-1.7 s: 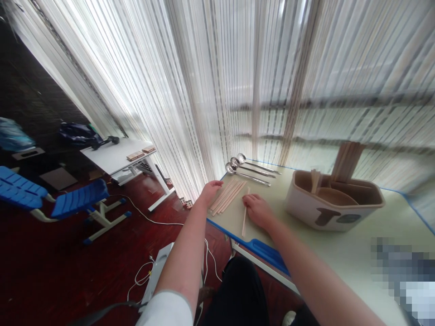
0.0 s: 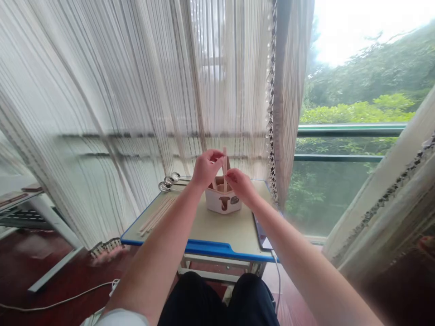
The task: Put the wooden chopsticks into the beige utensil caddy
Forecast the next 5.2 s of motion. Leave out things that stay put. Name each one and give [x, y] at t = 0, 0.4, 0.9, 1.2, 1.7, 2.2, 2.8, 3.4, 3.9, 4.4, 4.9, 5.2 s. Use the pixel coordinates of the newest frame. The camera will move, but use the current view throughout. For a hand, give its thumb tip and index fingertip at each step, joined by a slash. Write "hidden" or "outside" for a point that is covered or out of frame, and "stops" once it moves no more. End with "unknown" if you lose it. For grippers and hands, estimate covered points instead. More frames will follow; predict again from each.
light wooden chopsticks: [225, 169] [218, 174] [213, 179] [213, 180] hidden hidden hidden hidden hidden hidden hidden hidden
light wooden chopsticks: hidden hidden hidden hidden hidden hidden [163, 221] [171, 221] [205, 179] [215, 181] [215, 184] [214, 185]
left hand: [225, 158]/[224, 157] [218, 159]/[217, 157] [212, 165]/[212, 164] [211, 168]/[210, 167] [178, 182]/[178, 180] [148, 212]/[149, 214] [147, 213]/[150, 214] [130, 207]/[135, 205] [198, 174]/[199, 170] [214, 170]/[214, 171] [213, 174]/[210, 177] [212, 172]/[211, 175]
right hand: [226, 177]/[225, 177] [221, 182]/[219, 183] [219, 184]/[217, 186] [220, 184]/[216, 184] [202, 188]/[195, 184] [167, 219]/[160, 215] [164, 220]/[162, 222] [171, 222]/[169, 224] [210, 180]/[205, 181] [218, 184]/[215, 184] [217, 187]/[218, 192] [215, 186]/[219, 192]

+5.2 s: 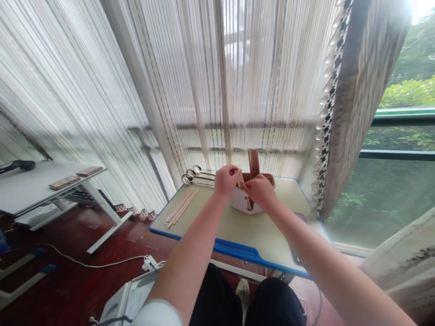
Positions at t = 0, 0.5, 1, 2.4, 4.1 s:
light wooden chopsticks: hidden hidden hidden [186, 205] [246, 183]
left hand: [240, 169]/[239, 172] [204, 190]/[206, 192] [181, 211]/[179, 210] [181, 212]/[184, 211] [240, 154]/[244, 155]
right hand: [243, 185]/[247, 191] [244, 184]/[246, 187] [199, 206]/[198, 206] [195, 203]/[193, 199] [249, 189]/[249, 194]

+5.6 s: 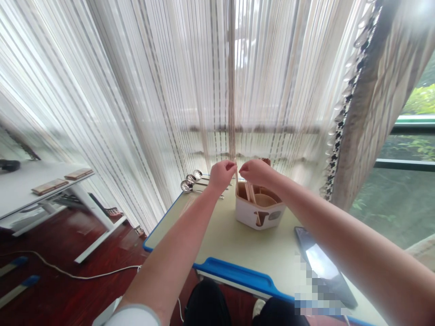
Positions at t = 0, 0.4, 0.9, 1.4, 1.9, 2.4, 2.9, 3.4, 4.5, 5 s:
light wooden chopsticks: hidden hidden hidden [181, 220] [175, 220] [177, 219] [198, 201] [246, 154] [259, 173] [260, 176]
left hand: [238, 166]/[236, 166] [237, 176]/[238, 179] [180, 222]/[177, 217] [173, 230]/[175, 228] [167, 229]/[169, 227] [164, 235]/[166, 223] [177, 222]/[180, 226] [230, 178]/[232, 183] [257, 185]/[256, 183] [258, 181]/[256, 179]
right hand: [237, 172]/[238, 177] [237, 174]/[233, 172] [200, 226]/[195, 224] [207, 227]/[203, 223] [208, 224]/[206, 221] [208, 227]/[204, 224] [203, 203]/[201, 204] [245, 142]/[248, 150] [260, 157]/[258, 158] [263, 161]/[264, 162]

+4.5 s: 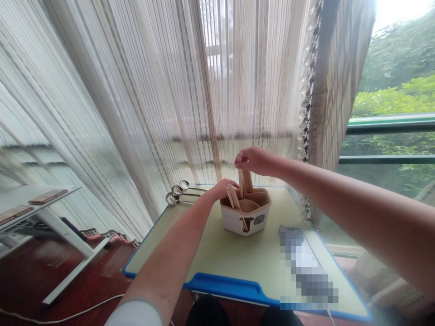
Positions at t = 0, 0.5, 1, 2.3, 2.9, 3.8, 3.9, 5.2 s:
light wooden chopsticks: [241, 179] [242, 182] [228, 185] [219, 193] stops
light wooden chopsticks: hidden hidden hidden hidden [168, 234] [176, 225] stops
left hand: [241, 191]/[240, 189] [242, 187]/[240, 185] [223, 187]/[223, 187] [176, 242]/[170, 233] [159, 245]/[165, 242] [162, 245]/[168, 237] [163, 245]/[169, 237] [164, 242]/[166, 232]
right hand: [238, 165]/[237, 166] [242, 168]/[243, 169] [224, 181]/[225, 178] [172, 195]/[176, 193] [180, 225]/[180, 220] [195, 218]/[191, 207] [196, 216]/[196, 204] [195, 209]/[195, 208]

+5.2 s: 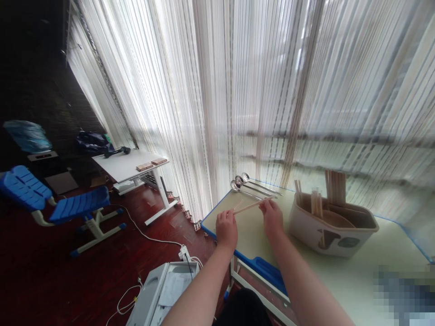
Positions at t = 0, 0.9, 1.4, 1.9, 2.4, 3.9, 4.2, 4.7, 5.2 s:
light wooden chopsticks: [247, 207] [287, 211] [274, 222] [268, 224] [271, 228] [304, 173] [303, 178] [298, 191] [300, 195]
left hand: [233, 216]/[235, 209] [254, 214]/[251, 211] [243, 212]/[239, 205] [249, 215]/[244, 205] [266, 217]/[263, 214] [315, 145]/[310, 147] [310, 153]/[305, 155] [297, 174]/[294, 175] [300, 188]/[296, 184]
right hand: [265, 199]/[263, 199] [337, 217]/[329, 215] [329, 255]/[323, 248] [303, 254]/[300, 255] [302, 265]/[297, 270] [302, 169]/[302, 174] [302, 176]/[306, 181] [307, 178]/[297, 177] [337, 185]/[322, 175]

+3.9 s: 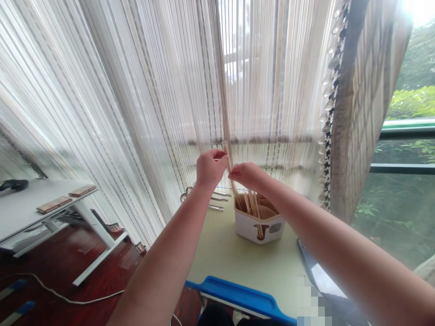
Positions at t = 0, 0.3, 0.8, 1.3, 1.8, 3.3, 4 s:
light wooden chopsticks: [232, 179] [232, 184] [234, 194] stops
light wooden chopsticks: hidden hidden [177, 237] [177, 237] [177, 237] [195, 226] [200, 221]
left hand: [229, 155]/[228, 156] [229, 162]/[228, 163] [229, 180]/[227, 181] [234, 192]/[232, 188] [229, 205]/[221, 201] [190, 232]/[191, 233] [192, 237]/[196, 237]
right hand: [229, 176]/[230, 181] [230, 183]/[235, 185] [236, 183]/[230, 183] [253, 186]/[243, 179] [242, 210]/[232, 199] [202, 220]/[202, 217] [204, 218]/[203, 218]

